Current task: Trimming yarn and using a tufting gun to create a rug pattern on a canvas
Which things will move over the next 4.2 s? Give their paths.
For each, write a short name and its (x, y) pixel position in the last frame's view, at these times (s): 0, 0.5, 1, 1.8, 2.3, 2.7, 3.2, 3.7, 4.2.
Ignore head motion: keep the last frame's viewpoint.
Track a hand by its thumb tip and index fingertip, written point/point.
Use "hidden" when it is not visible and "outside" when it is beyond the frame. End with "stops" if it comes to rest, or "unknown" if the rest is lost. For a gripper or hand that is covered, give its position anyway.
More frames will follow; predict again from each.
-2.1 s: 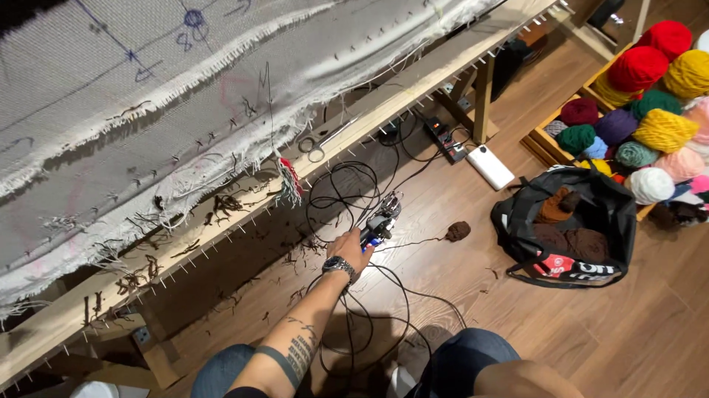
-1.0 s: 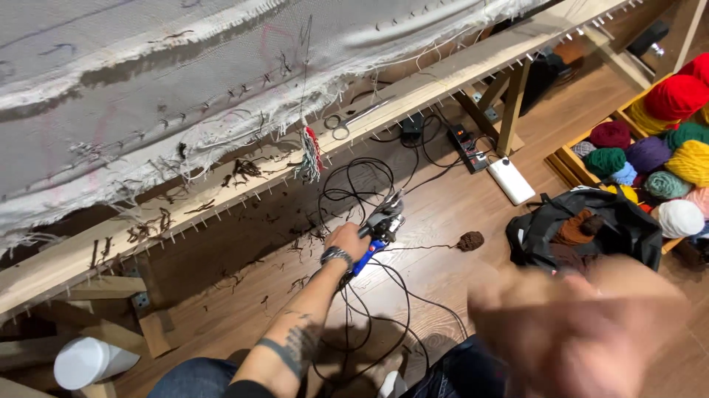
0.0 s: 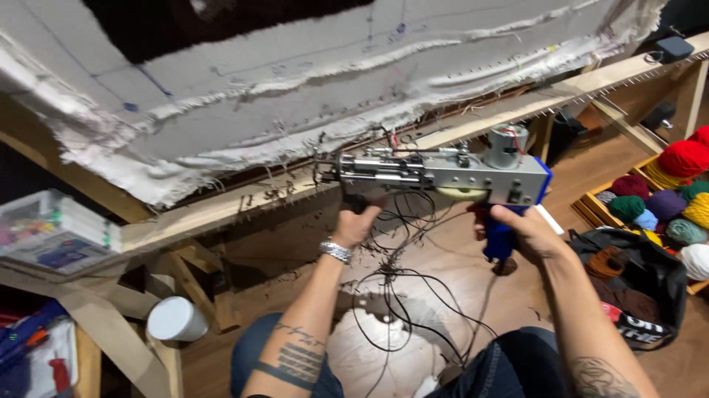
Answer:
grey and blue tufting gun: (454, 177) (444, 184) (442, 222) (355, 187) (408, 182) (419, 167) (431, 180) (427, 183) (438, 184)
dark brown yarn strand: (457, 252) (457, 252) hidden hidden hidden (406, 276) stops
left hand: (380, 199)/(381, 198) (386, 191)/(385, 194) (381, 210)/(381, 212) (331, 176)/(326, 192) (344, 185)/(339, 182) (346, 185)/(342, 180) (365, 197)/(366, 198) (360, 196)/(369, 203) (365, 203)/(373, 205)
right hand: (481, 214)/(481, 208) (456, 236)/(458, 221) (391, 273)/(393, 240) (586, 224)/(587, 231) unknown

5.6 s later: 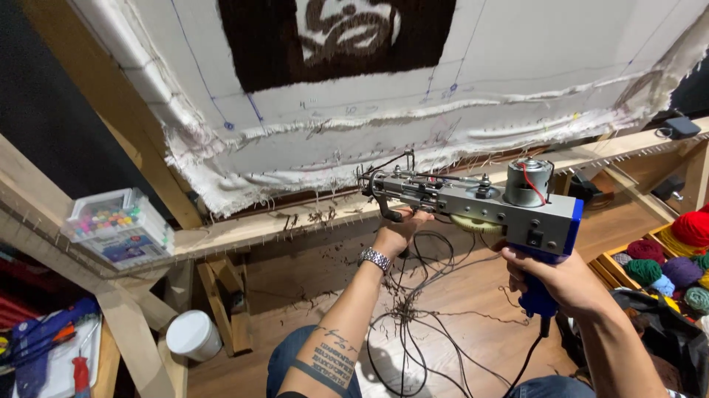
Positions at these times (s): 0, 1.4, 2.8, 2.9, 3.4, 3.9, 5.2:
grey and blue tufting gun: (487, 207) (530, 97) (476, 97) (474, 96) (472, 91) (471, 85) (479, 72)
dark brown yarn strand: (412, 249) (437, 143) (426, 140) (424, 138) (422, 137) (424, 131) (425, 119)
left hand: (426, 210)/(432, 215) (456, 96)/(454, 111) (427, 97)/(420, 96) (427, 95)/(420, 95) (421, 94)/(415, 93) (424, 86)/(418, 87) (418, 70)/(413, 71)
right hand: (506, 256)/(510, 255) (530, 153)/(541, 148) (461, 150)/(470, 158) (459, 149)/(469, 157) (456, 138)/(465, 148) (456, 126)/(464, 143) (456, 116)/(461, 134)

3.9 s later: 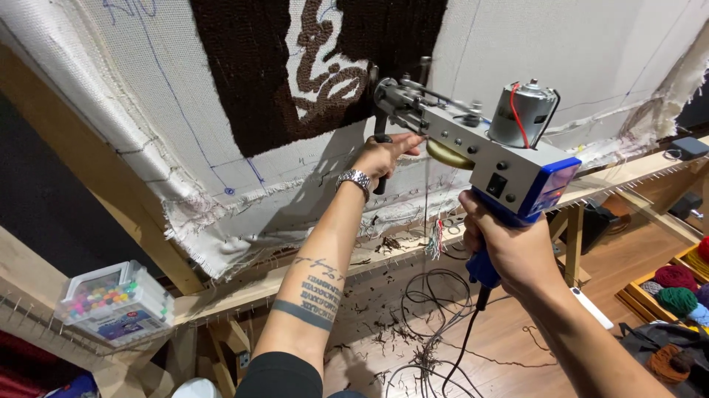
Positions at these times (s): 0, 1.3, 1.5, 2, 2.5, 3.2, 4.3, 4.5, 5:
grey and blue tufting gun: (471, 142) (477, 131) (480, 130) (482, 126) (504, 127) (609, 126) (614, 167) (604, 168) (597, 171)
dark brown yarn strand: (427, 188) (426, 179) (425, 178) (447, 182) (432, 175) (488, 199) (504, 212) stops
left hand: (421, 140)/(415, 139) (415, 127)/(409, 126) (421, 127)/(415, 127) (417, 124)/(412, 124) (425, 123)/(429, 134) (495, 142)/(498, 141) (389, 111)/(390, 99) (382, 103)/(379, 100) (422, 178)/(423, 171)
right hand: (460, 194)/(471, 213) (459, 185)/(467, 202) (463, 186)/(466, 199) (464, 181)/(465, 194) (495, 184)/(500, 190) (631, 217)/(604, 196) (614, 240)/(614, 233) (609, 244)/(602, 231) (603, 244)/(601, 235)

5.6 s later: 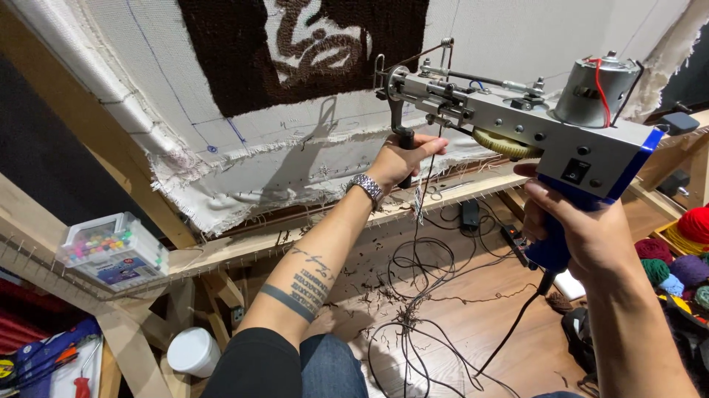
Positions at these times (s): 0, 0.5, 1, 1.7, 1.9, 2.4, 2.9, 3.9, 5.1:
grey and blue tufting gun: (526, 126) (521, 125) (497, 107) (485, 104) (477, 103) (471, 102) (470, 106) (442, 106) (439, 93)
dark brown yarn strand: (430, 171) (422, 172) (414, 159) (408, 159) (407, 158) (388, 157) (393, 155) (384, 146) (367, 118)
left hand: (443, 143)/(446, 145) (439, 157)/(437, 157) (430, 144)/(424, 149) (424, 140)/(420, 143) (424, 138)/(418, 142) (412, 127)/(413, 124) (413, 127)/(412, 124) (397, 111)/(393, 115) (385, 96)/(376, 128)
right hand: (528, 188)/(519, 173) (523, 187)/(517, 176) (497, 164)/(510, 168) (480, 159)/(484, 155) (472, 160)/(476, 153) (467, 159)/(472, 161) (464, 162)/(472, 165) (423, 158)/(430, 169) (422, 144)/(427, 147)

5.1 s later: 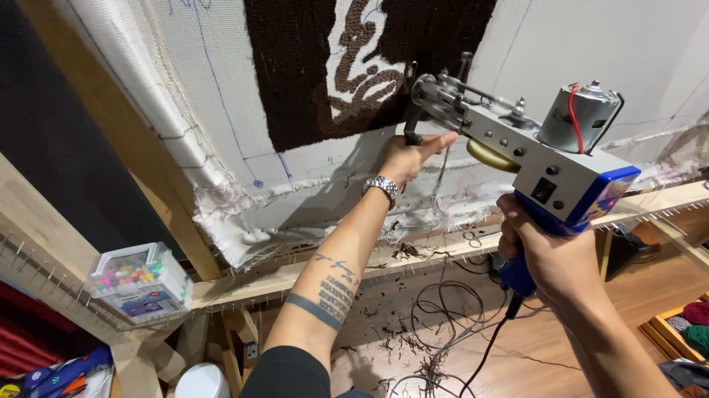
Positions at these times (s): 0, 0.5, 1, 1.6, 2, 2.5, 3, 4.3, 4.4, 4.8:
grey and blue tufting gun: (515, 146) (516, 139) (525, 133) (597, 160) (611, 163) (668, 209) (682, 266) (441, 298) stops
wire threader with multicolour yarn tassel: (440, 207) (440, 207) (440, 207) (508, 179) (500, 182) (512, 231) hidden (448, 241) (446, 240) (480, 256)
dark brown yarn strand: (443, 171) (448, 214) (468, 197) (498, 214) (489, 223) (498, 263) (544, 254) hidden hidden hidden
left hand: (446, 143)/(429, 173) (448, 136)/(455, 135) (456, 128)/(454, 142) (505, 156)/(496, 149) (503, 150)/(493, 163) (526, 186)/(532, 184) (507, 243)/(517, 215) (377, 278)/(375, 277) (375, 280)/(373, 278) (380, 282)/(377, 292)
right hand: (504, 204)/(507, 207) (504, 196)/(510, 201) (509, 193)/(520, 199) (600, 237)/(584, 220) (623, 242)/(603, 227) (693, 283)/(659, 275) outside/(686, 342) (457, 198)/(464, 201) (450, 202)/(457, 206) (473, 224)/(472, 226)

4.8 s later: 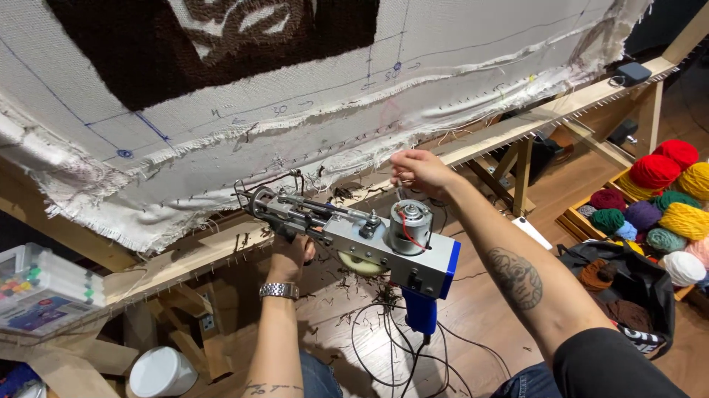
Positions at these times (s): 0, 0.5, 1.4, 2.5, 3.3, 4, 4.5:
grey and blue tufting gun: (368, 241) (370, 248) (380, 240) (390, 244) (397, 241) stops
wire threader with multicolour yarn tassel: (399, 190) (381, 194) (386, 182) (344, 179) (364, 186) (371, 185) (368, 181)
left hand: (307, 234)/(304, 245) (310, 238)/(311, 246) (313, 240)/(309, 247) (316, 239)/(317, 252) (324, 237)/(321, 246) (323, 245)/(320, 253) (322, 236)/(321, 248)
right hand: (391, 157)/(391, 159) (392, 127)/(392, 127) (397, 128)/(394, 127) (389, 123)/(391, 123) (393, 119)/(396, 119) (409, 116)/(412, 110) (405, 105)/(409, 100)

